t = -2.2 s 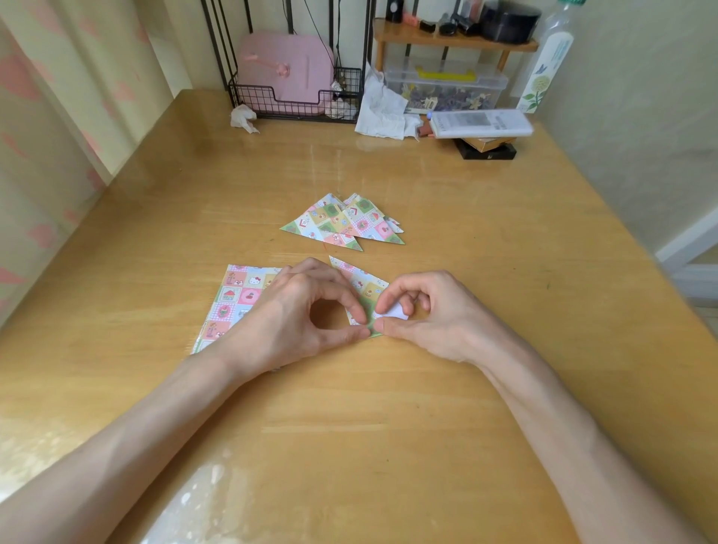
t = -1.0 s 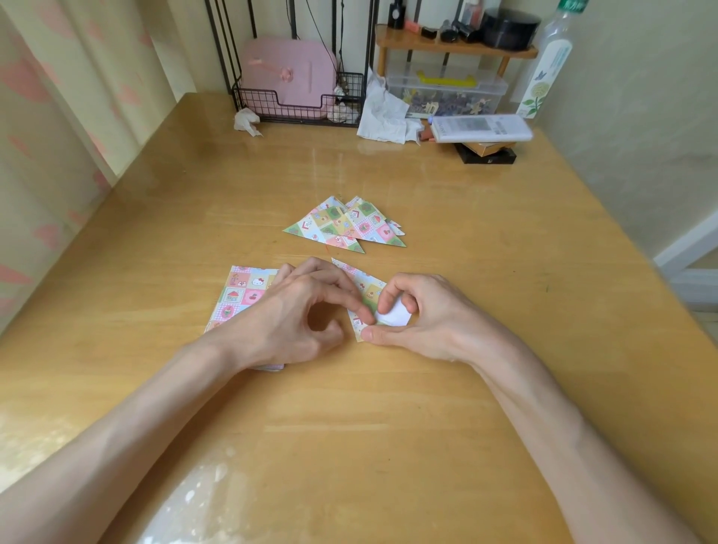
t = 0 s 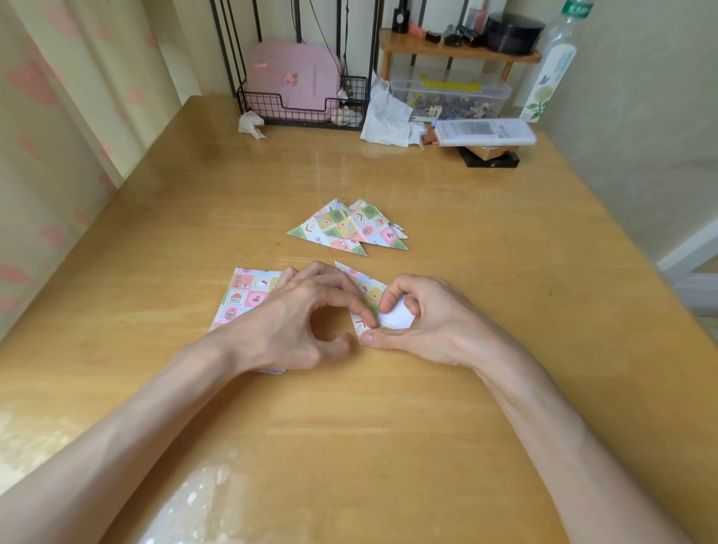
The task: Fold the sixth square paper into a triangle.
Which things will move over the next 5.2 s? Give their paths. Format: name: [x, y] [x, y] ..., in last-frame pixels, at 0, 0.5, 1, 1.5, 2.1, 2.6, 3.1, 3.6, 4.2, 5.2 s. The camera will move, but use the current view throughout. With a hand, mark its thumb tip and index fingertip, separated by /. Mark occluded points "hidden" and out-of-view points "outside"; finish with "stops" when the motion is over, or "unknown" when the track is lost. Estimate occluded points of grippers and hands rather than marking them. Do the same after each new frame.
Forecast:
patterned origami paper: [376, 303] [379, 304] [380, 304] [378, 302] [376, 303] [375, 303] [376, 306] [376, 305] [369, 303] [356, 276]
left hand: [351, 341]/[377, 328] [380, 337]/[376, 325] [383, 334]/[375, 324] [376, 338]/[378, 323] [363, 326]/[376, 324] [361, 326]/[375, 323] [361, 328]/[364, 298] [382, 335]/[371, 269] [378, 333]/[364, 234] [337, 279]/[333, 236]
right hand: [360, 338]/[387, 311] [388, 334]/[390, 309] [402, 335]/[395, 307] [385, 331]/[390, 308] [373, 334]/[389, 308] [357, 342]/[383, 309] [389, 306]/[403, 280] [384, 309]/[386, 282] [385, 299]/[363, 274] [368, 315]/[361, 312]

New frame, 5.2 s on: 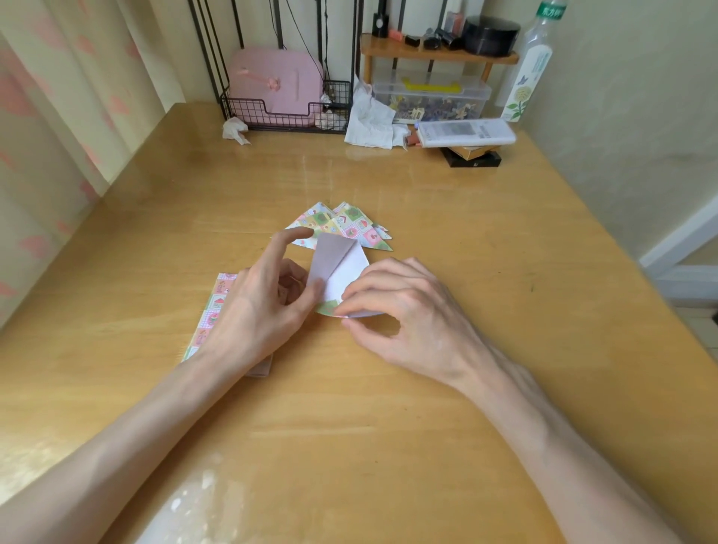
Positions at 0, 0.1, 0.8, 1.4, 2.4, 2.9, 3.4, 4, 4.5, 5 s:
patterned origami paper: [339, 277] [338, 273] [364, 292] [369, 290] [365, 285] stops
left hand: [321, 281]/[315, 239] [326, 279]/[318, 236] [338, 296]/[352, 287] [353, 323]/[347, 318] [351, 298]/[327, 312] [359, 296]/[322, 313] [357, 296]/[323, 311] [357, 299]/[318, 306] [352, 304]/[322, 305] [342, 307]/[321, 300]
right hand: [352, 316]/[344, 313] [353, 307]/[347, 308] [389, 325]/[376, 321] [376, 322]/[376, 319] [387, 296]/[385, 294] [386, 294]/[381, 296] [387, 294]/[382, 296] [381, 292]/[378, 288] [365, 316]/[358, 313] [369, 332]/[349, 316]

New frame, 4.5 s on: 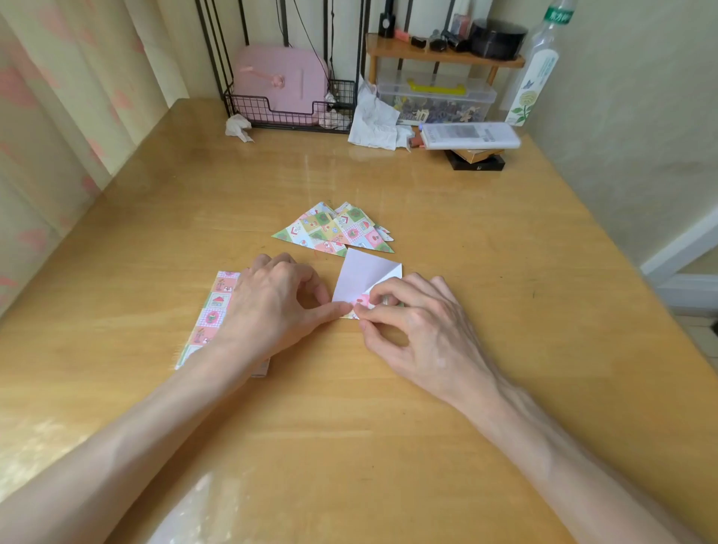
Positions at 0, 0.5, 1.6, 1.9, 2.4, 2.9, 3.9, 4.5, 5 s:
left hand: [352, 305]/[321, 306] [342, 309]/[321, 301] [340, 308]/[326, 295] [353, 307]/[331, 294] [365, 311]/[338, 296] [366, 311]/[338, 296] [351, 307]/[328, 303] [348, 311]/[328, 307] [341, 309]/[328, 305]
right hand: [365, 318]/[358, 315] [369, 334]/[349, 318] [370, 329]/[356, 324] [372, 331]/[359, 325] [388, 317]/[395, 333] [410, 310]/[423, 336] [360, 306]/[387, 251] [348, 312]/[375, 243] [345, 311]/[379, 240]

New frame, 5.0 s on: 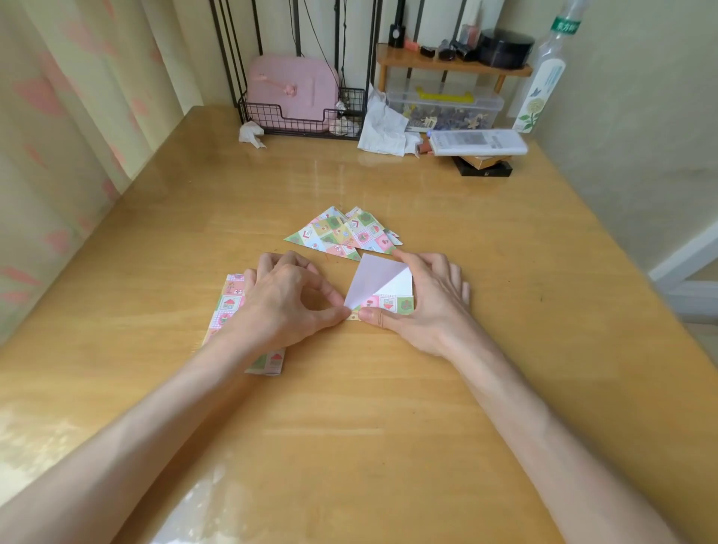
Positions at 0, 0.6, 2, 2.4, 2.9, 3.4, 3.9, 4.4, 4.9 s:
patterned origami paper: [380, 289] [380, 291] [379, 302] [373, 294] [374, 303] stops
left hand: [351, 310]/[340, 307] [351, 312]/[340, 308] [397, 364]/[379, 295] [364, 312]/[362, 302] [382, 313]/[359, 316] [373, 306]/[373, 280] [360, 303]/[364, 297] [362, 303]/[367, 296] [374, 299]/[363, 296]
right hand: [356, 313]/[389, 244] [375, 315]/[411, 241] [403, 303]/[391, 268] [387, 309]/[382, 284] [393, 320]/[391, 319] [390, 306]/[380, 285] [389, 304]/[380, 287] [391, 304]/[377, 288] [374, 305]/[375, 291]

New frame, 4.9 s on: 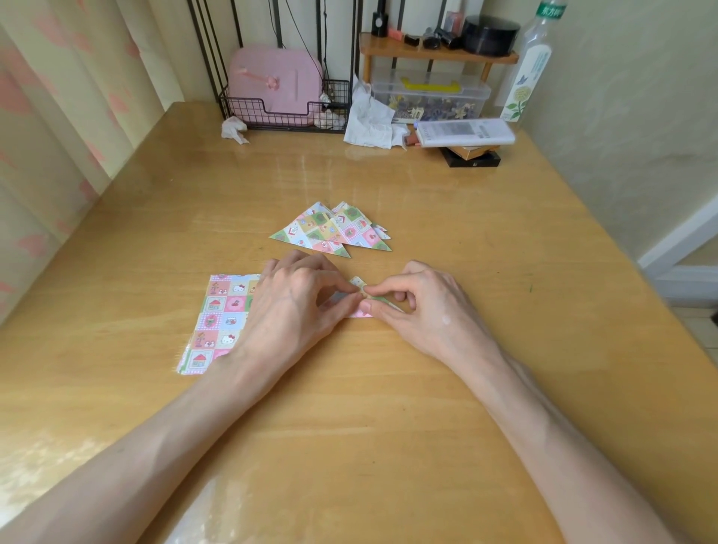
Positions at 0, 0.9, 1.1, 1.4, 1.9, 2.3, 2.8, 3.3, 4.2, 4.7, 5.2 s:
left hand: [362, 295]/[350, 293] [357, 306]/[354, 287] [351, 309]/[354, 289] [350, 309]/[355, 290] [336, 311]/[350, 288] [349, 309]/[352, 298] [342, 314]/[347, 296] [330, 308]/[346, 295] [338, 305]/[346, 296] stops
right hand: [361, 301]/[363, 287] [359, 301]/[370, 294] [356, 303]/[369, 293] [349, 307]/[371, 291] [337, 311]/[372, 293] [338, 310]/[370, 277] [339, 308]/[367, 278] [331, 311]/[368, 279] [346, 304]/[371, 275] [367, 303]/[399, 251] [386, 304]/[407, 252]

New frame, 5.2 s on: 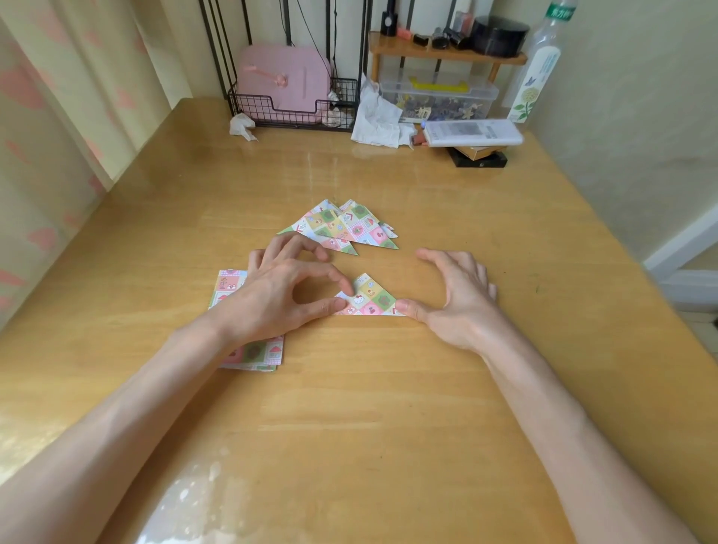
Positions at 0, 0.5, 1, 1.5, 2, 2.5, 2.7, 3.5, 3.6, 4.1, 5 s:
patterned origami paper: [367, 297] [366, 297] [366, 301] [349, 273] [342, 277] [342, 269] [339, 268] [360, 253] [360, 255] [374, 245] [344, 260]
left hand: [350, 304]/[354, 292] [350, 302]/[353, 292] [351, 303]/[349, 285] [356, 288]/[350, 273] [364, 288]/[352, 307] [363, 284]/[350, 309] [362, 285]/[348, 306] [348, 270]/[344, 286] [347, 270]/[343, 285] [340, 264]/[340, 276] [347, 273]/[350, 281]
right hand: [392, 301]/[414, 250] [390, 300]/[384, 287] [378, 300]/[375, 292] [368, 276]/[372, 250] [364, 284]/[367, 285] [368, 281]/[378, 302] [367, 282]/[373, 304] [385, 269]/[389, 287] [380, 273]/[386, 287] [393, 267]/[405, 284] [379, 278]/[382, 291]

